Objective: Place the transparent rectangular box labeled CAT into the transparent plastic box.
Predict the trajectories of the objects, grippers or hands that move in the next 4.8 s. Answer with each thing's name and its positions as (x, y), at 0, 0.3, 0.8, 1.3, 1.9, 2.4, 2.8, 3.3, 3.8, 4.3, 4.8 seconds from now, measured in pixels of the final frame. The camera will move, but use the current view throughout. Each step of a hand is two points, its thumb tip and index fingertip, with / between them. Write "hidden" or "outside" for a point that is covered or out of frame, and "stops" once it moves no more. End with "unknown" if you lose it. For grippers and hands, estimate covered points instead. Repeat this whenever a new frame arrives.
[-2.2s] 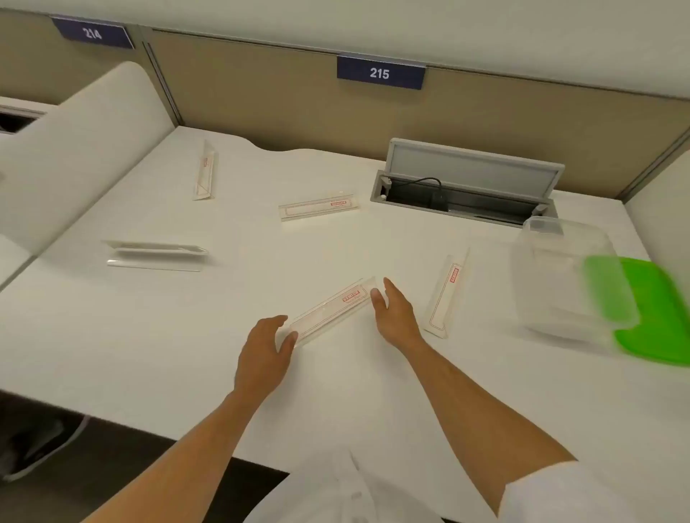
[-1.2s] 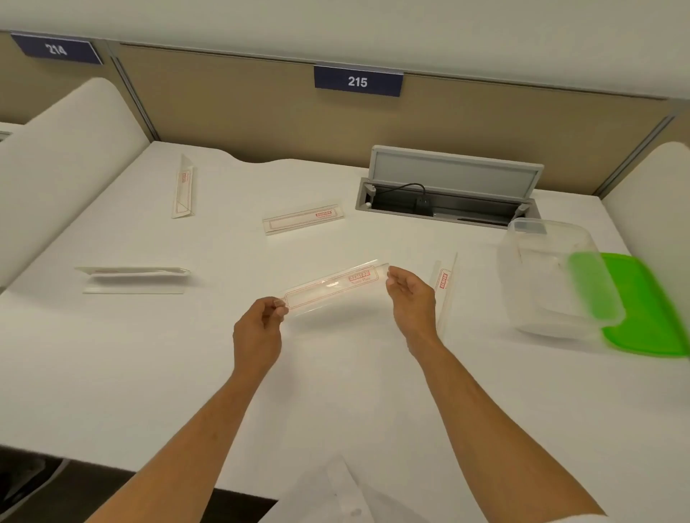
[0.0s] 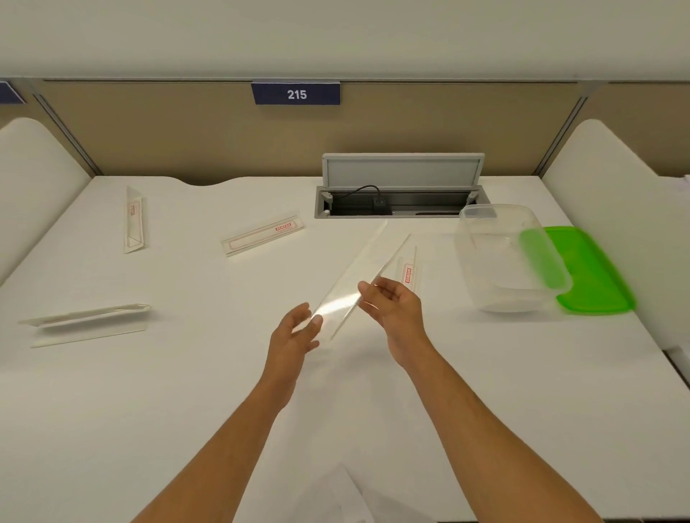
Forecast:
clear name holder labeled CAT: (356, 280) (361, 277) (354, 291) (365, 301) (417, 304) (489, 282) (537, 254) (520, 248) (489, 253) (480, 256) (485, 252)
left hand: (320, 316)/(312, 306) (345, 319)/(320, 289) (321, 304)/(319, 296) (322, 304)/(332, 299) (375, 285)/(384, 289) (449, 255)/(446, 259) (491, 235)/(472, 233) (487, 262)/(463, 246) (487, 264)/(464, 248) (488, 263)/(464, 250) (422, 268)/(409, 262)
right hand: (360, 286)/(367, 284) (360, 278)/(364, 288) (405, 271)/(398, 287) (407, 296)/(412, 277) (455, 325)/(464, 302) (528, 305)/(535, 287) (568, 276)/(587, 265) (533, 260)/(553, 257) (493, 273)/(516, 270) (491, 274)/(503, 275) (499, 253)/(500, 250)

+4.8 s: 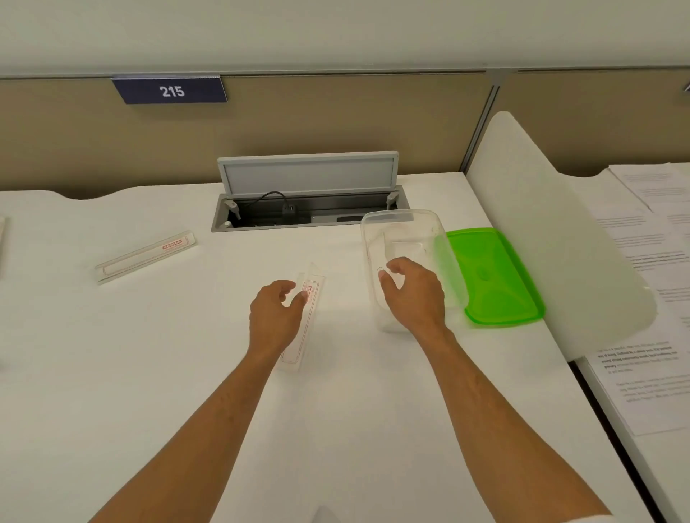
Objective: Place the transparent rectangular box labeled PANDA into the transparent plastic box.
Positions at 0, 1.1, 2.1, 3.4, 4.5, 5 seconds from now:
clear name holder labeled PANDA: (302, 319) (293, 320) (279, 323) (381, 291) (411, 264) (405, 274)
left hand: (301, 291)/(291, 284) (245, 333)/(259, 334) (224, 299)/(242, 316) (350, 233)/(358, 259) (371, 273)/(360, 262) (371, 274)/(361, 263)
right hand: (384, 271)/(389, 265) (320, 330)/(332, 290) (324, 300)/(329, 295) (408, 318)/(410, 279) (408, 284)/(436, 276) (411, 286)/(430, 281)

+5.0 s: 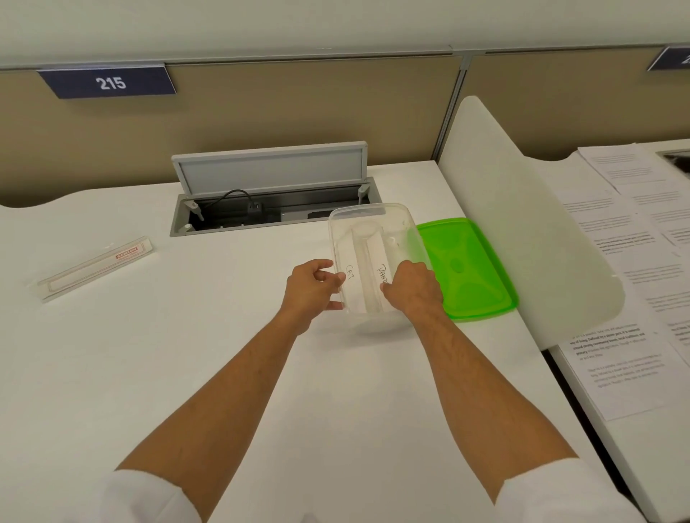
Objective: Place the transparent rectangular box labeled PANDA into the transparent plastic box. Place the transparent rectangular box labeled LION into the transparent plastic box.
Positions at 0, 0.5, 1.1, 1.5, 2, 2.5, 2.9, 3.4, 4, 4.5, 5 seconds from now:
clear name holder labeled LION: outside outside outside outside outside outside outside outside (82, 306) (168, 307) (206, 293)
left hand: (341, 274)/(330, 263) (318, 278)/(314, 277) (159, 346)/(161, 341) (38, 413)/(36, 405) outside outside outside outside outside (41, 304)/(40, 293) (80, 293)/(92, 292)
right hand: (383, 284)/(403, 278) (383, 266)/(396, 264) (202, 300)/(215, 286) (89, 366)/(114, 330) (36, 406)/(72, 358) (32, 408)/(74, 361) (37, 405)/(74, 360) (40, 386)/(74, 348) (100, 333)/(111, 328) (177, 320)/(173, 315) (224, 305)/(212, 320)

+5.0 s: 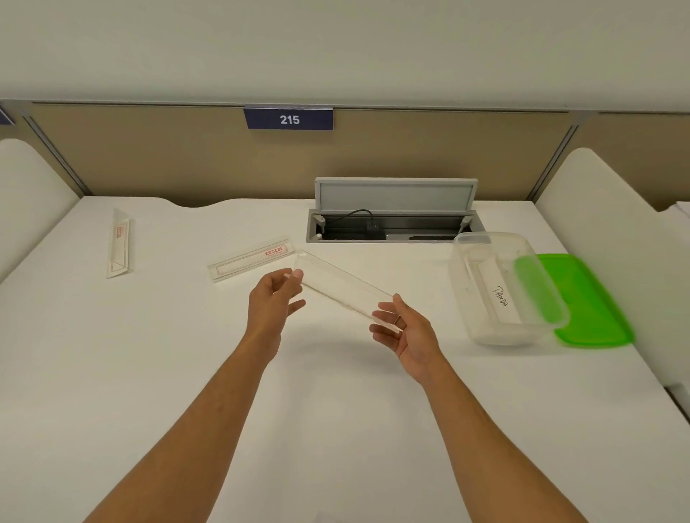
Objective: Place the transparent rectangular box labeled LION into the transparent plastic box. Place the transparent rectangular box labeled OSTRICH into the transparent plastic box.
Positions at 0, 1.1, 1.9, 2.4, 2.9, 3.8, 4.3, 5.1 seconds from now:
clear name holder labeled LION: (345, 291) (349, 293) (376, 320) (430, 302) (523, 270) (503, 282) (499, 289) (498, 289)
left hand: (298, 271)/(294, 273) (359, 319)/(341, 273) (382, 335)/(402, 299) (431, 317)/(446, 270) (477, 291)/(458, 270) (482, 303)/(465, 285) (482, 301)/(465, 284) (382, 312)/(374, 303)
right hand: (394, 297)/(377, 309) (392, 272)/(394, 260) (402, 342)/(405, 315) (446, 329)/(454, 298) (529, 303)/(549, 298) (506, 306)/(524, 301) (513, 308)/(523, 302) (404, 293)/(413, 274)

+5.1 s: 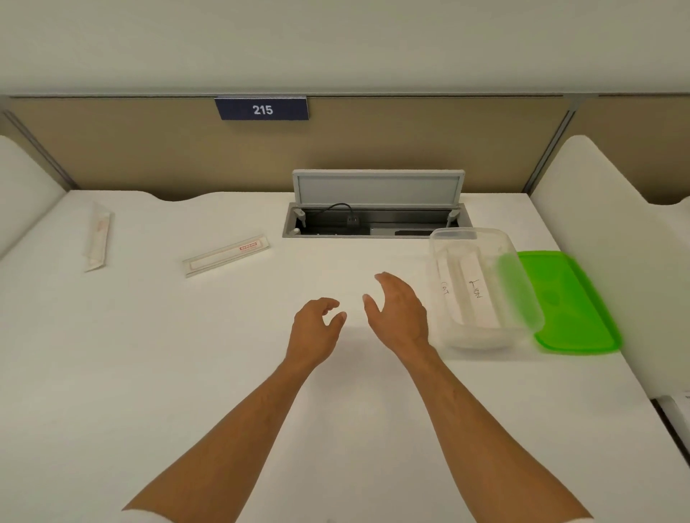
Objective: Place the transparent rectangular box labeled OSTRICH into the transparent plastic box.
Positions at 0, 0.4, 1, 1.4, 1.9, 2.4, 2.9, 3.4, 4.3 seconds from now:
clear name holder labeled OSTRICH: (225, 254) (225, 254) (225, 254) (225, 254) (230, 257) (247, 263) (303, 287) (351, 319) (375, 326)
left hand: (342, 312)/(336, 303) (260, 322)/(255, 310) (219, 299)/(210, 273) (204, 268)/(196, 245) (192, 270)/(199, 260) (218, 272)/(223, 265) (257, 283)/(269, 283) (310, 305)/(324, 307) (308, 263)/(344, 300)
right hand: (365, 293)/(378, 273) (308, 322)/(333, 296) (286, 333)/(315, 307) (287, 331)/(314, 307) (286, 330)/(314, 307) (293, 331)/(316, 305) (351, 297)/(367, 282) (408, 309)/(409, 306) (432, 319)/(439, 315)

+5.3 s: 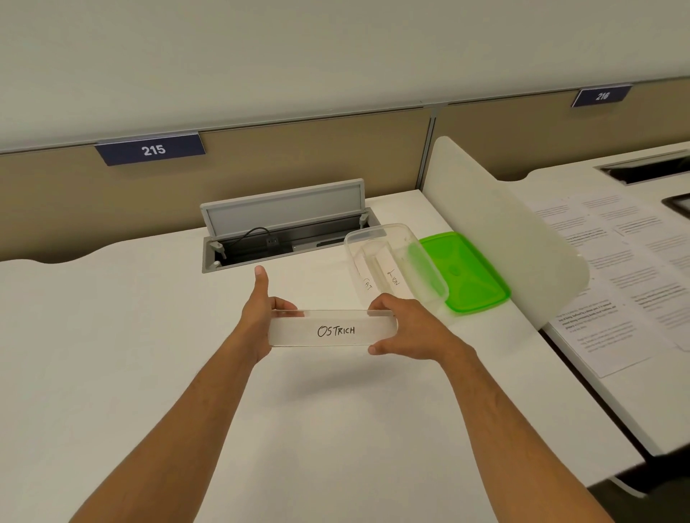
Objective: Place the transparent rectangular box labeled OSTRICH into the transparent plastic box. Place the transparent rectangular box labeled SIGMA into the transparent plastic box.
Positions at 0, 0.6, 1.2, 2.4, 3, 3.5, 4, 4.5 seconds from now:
clear name holder labeled OSTRICH: (332, 328) (388, 276) (387, 267) (369, 287) stops
left hand: (261, 270)/(294, 308) (317, 273)/(327, 288) (368, 291)/(353, 282) (305, 307)/(300, 306) (160, 370)/(155, 364) (84, 378)/(76, 370) (5, 344)/outside outside
right hand: (368, 351)/(371, 316) (407, 307)/(424, 278) (391, 282)/(414, 274) (319, 291)/(325, 277) (198, 354)/(219, 318) (149, 361)/(175, 327) (144, 354)/(172, 323) (144, 354)/(172, 324)

